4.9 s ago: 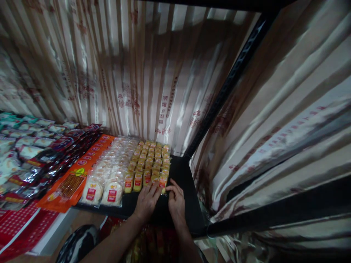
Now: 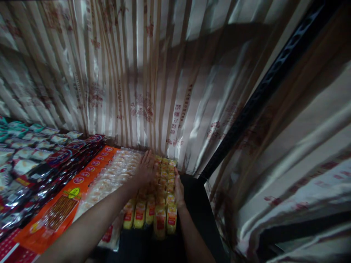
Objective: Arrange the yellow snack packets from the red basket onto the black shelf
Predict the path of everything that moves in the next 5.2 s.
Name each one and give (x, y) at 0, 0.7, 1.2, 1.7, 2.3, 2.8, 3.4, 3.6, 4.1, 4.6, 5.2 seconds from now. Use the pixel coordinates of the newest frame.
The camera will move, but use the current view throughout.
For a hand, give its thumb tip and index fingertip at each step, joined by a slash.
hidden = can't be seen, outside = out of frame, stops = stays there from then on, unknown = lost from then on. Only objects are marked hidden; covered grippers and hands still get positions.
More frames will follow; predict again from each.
left hand: (156, 164)/(155, 156) (161, 165)/(161, 159) (160, 165)/(158, 160) (176, 171)/(174, 168) (170, 170)/(169, 168) (166, 166)/(164, 160) (154, 165)/(152, 160) (155, 164)/(152, 158) (162, 177)/(159, 167) (167, 184)/(165, 171) (155, 180)/(149, 169)

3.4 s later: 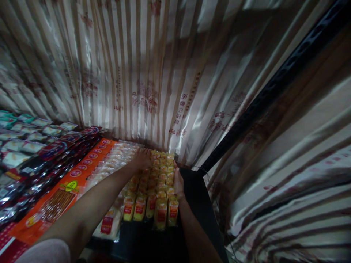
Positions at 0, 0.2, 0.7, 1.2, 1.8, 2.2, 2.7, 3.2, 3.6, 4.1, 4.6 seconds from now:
left hand: (154, 157)/(152, 153) (154, 156)/(151, 151) (162, 170)/(159, 159) (167, 176)/(166, 163) (155, 173)/(148, 162) (158, 171)/(153, 161) (159, 169)/(155, 159) (172, 175)/(168, 162) (174, 176)/(169, 163) (158, 175)/(153, 162) (174, 183)/(173, 170)

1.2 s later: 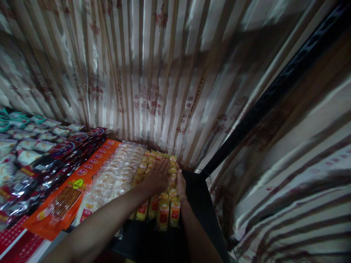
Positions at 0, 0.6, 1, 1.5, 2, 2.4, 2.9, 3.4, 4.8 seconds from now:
left hand: (170, 177)/(168, 164) (157, 173)/(151, 163) (161, 172)/(156, 162) (162, 170)/(157, 160) (174, 176)/(171, 164) (176, 177)/(172, 164) (161, 176)/(156, 163) (176, 184)/(176, 172) unknown

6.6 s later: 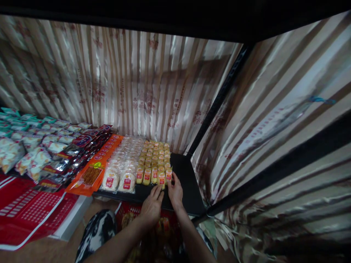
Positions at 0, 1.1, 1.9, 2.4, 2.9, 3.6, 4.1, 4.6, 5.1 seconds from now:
left hand: (157, 204)/(164, 192) (152, 188)/(157, 177) (149, 187)/(151, 175) (147, 184)/(145, 172) (158, 197)/(162, 188) (157, 198)/(163, 186) (137, 245)/(140, 243) (133, 233)/(135, 227) (133, 236)/(134, 230)
right hand: (169, 180)/(172, 173) (163, 180)/(170, 173) (164, 179)/(169, 173) (164, 179)/(169, 173) (168, 179)/(170, 174) (170, 180)/(171, 174) (166, 200)/(162, 195) unknown

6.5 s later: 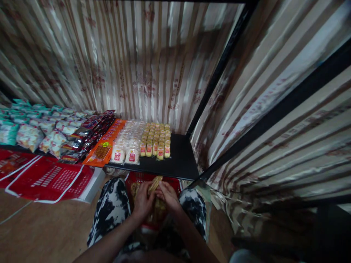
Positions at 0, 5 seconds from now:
yellow snack packet with red label: (155, 184) (174, 131)

